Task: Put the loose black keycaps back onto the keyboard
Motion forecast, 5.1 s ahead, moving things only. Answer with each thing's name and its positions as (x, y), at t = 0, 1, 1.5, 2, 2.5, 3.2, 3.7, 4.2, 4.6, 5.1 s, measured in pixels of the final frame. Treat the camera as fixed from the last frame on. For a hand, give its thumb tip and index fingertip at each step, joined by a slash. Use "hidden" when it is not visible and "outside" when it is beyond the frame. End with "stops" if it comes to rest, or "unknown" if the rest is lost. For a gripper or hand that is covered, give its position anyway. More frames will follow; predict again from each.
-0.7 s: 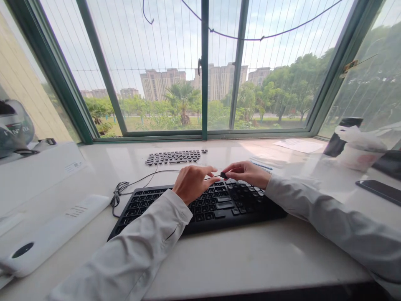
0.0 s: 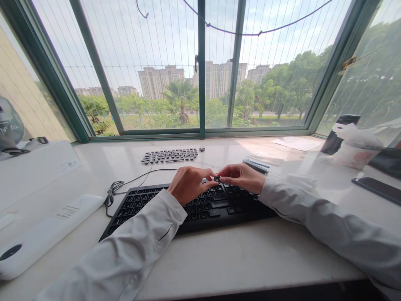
black keycap: (217, 179) (220, 191) (220, 189) (220, 190) (220, 191) (221, 193) (221, 194) hidden hidden hidden
left hand: (217, 184)/(215, 178) (215, 192)/(217, 193) (216, 192)/(217, 195) (215, 192)/(214, 196) (214, 194)/(217, 196) (218, 194)/(212, 198) (217, 193)/(211, 197) (208, 178)/(204, 182) stops
right hand: (221, 182)/(216, 179) (222, 192)/(218, 189) (223, 192)/(219, 189) (223, 192)/(219, 189) (224, 192)/(220, 190) (227, 197)/(226, 199) (228, 197)/(225, 199) (229, 196)/(223, 195) (231, 203)/(226, 204) (226, 194)/(221, 196)

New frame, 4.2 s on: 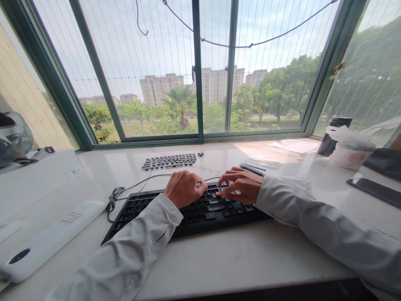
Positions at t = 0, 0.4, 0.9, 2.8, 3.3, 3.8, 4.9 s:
black keycap: hidden hidden hidden (199, 154) (200, 153) (215, 161) (210, 188)
left hand: (204, 182)/(201, 186) (203, 182)/(201, 185) (202, 181)/(200, 184) (198, 176)/(195, 181) (198, 176)/(195, 180) (198, 176)/(195, 181) (205, 189)/(209, 191)
right hand: (224, 199)/(219, 199) (225, 206)/(222, 207) (221, 198)/(217, 199) (200, 156)/(199, 153) (201, 152)/(202, 153) (217, 162)/(216, 160) (214, 190)/(210, 189)

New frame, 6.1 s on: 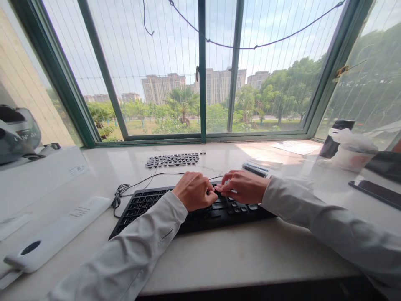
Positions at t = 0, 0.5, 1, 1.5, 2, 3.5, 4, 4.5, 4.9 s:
left hand: (211, 192)/(210, 195) (207, 182)/(206, 184) (205, 179)/(203, 182) (205, 179)/(203, 182) (205, 179)/(203, 182) (201, 175)/(198, 180) stops
right hand: (223, 194)/(220, 196) (224, 184)/(217, 182) (221, 191)/(219, 193) (223, 199)/(224, 204) (222, 199)/(222, 204) (206, 152)/(207, 149) (204, 152)/(206, 150) unknown

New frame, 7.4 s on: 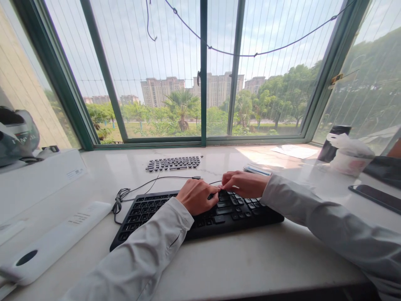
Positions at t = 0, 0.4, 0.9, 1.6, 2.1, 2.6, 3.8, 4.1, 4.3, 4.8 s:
black keycap: (202, 156) (202, 156) (202, 156) (202, 156) (202, 156) (202, 157) (211, 165) (215, 183) (215, 187) (216, 190)
left hand: (218, 195)/(221, 189) (219, 193)/(218, 193) (216, 186)/(214, 189) (205, 183)/(201, 187) (204, 183)/(201, 188) (204, 182)/(201, 187) (202, 180)/(199, 184) (204, 180)/(201, 182) stops
right hand: (228, 191)/(224, 196) (227, 193)/(223, 196) (228, 188)/(220, 188) (216, 164)/(215, 166) (202, 159)/(201, 155) (201, 157)/(201, 155) (212, 167)/(211, 166) (217, 183)/(215, 182) (217, 187)/(214, 186) (217, 187)/(215, 189)

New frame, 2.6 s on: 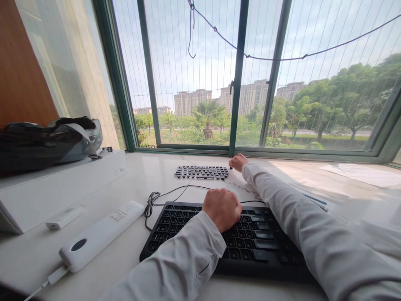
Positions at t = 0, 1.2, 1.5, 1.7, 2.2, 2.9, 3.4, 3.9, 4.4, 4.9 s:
black keycap: (231, 168) (246, 181) (255, 206) (255, 211) (257, 215) (255, 214) (257, 218) (260, 218) hidden hidden
left hand: (238, 201)/(232, 205) (236, 197)/(230, 200) (238, 198)/(232, 199) (238, 198)/(233, 200) (240, 199)/(233, 202) (240, 199)/(233, 202) (246, 205)/(240, 207) (253, 215)/(246, 218) (248, 209)/(240, 211) (227, 195)/(221, 196)
right hand: (229, 169)/(229, 165) (245, 182)/(244, 180) (254, 205)/(250, 202) (254, 210)/(249, 207) (253, 210)/(250, 211) (253, 212)/(250, 211) (257, 219)/(255, 221) (258, 217)/(255, 220) (261, 206)/(254, 208) (257, 193)/(256, 195)

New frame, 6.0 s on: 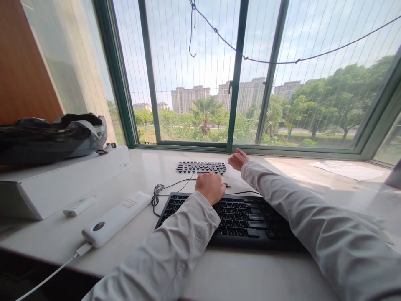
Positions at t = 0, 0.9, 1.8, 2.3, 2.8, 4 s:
black keycap: hidden (224, 164) (232, 170) (236, 191) (237, 189) (239, 196)
left hand: (222, 183)/(216, 185) (222, 183)/(216, 186) (226, 183)/(220, 185) (238, 195)/(239, 188) (236, 192)/(237, 189) (239, 199)/(238, 199)
right hand: (228, 164)/(232, 165) (223, 162)/(223, 160) (232, 171)/(233, 171) (240, 192)/(240, 196) (243, 193)/(237, 190) (242, 199)/(243, 200)

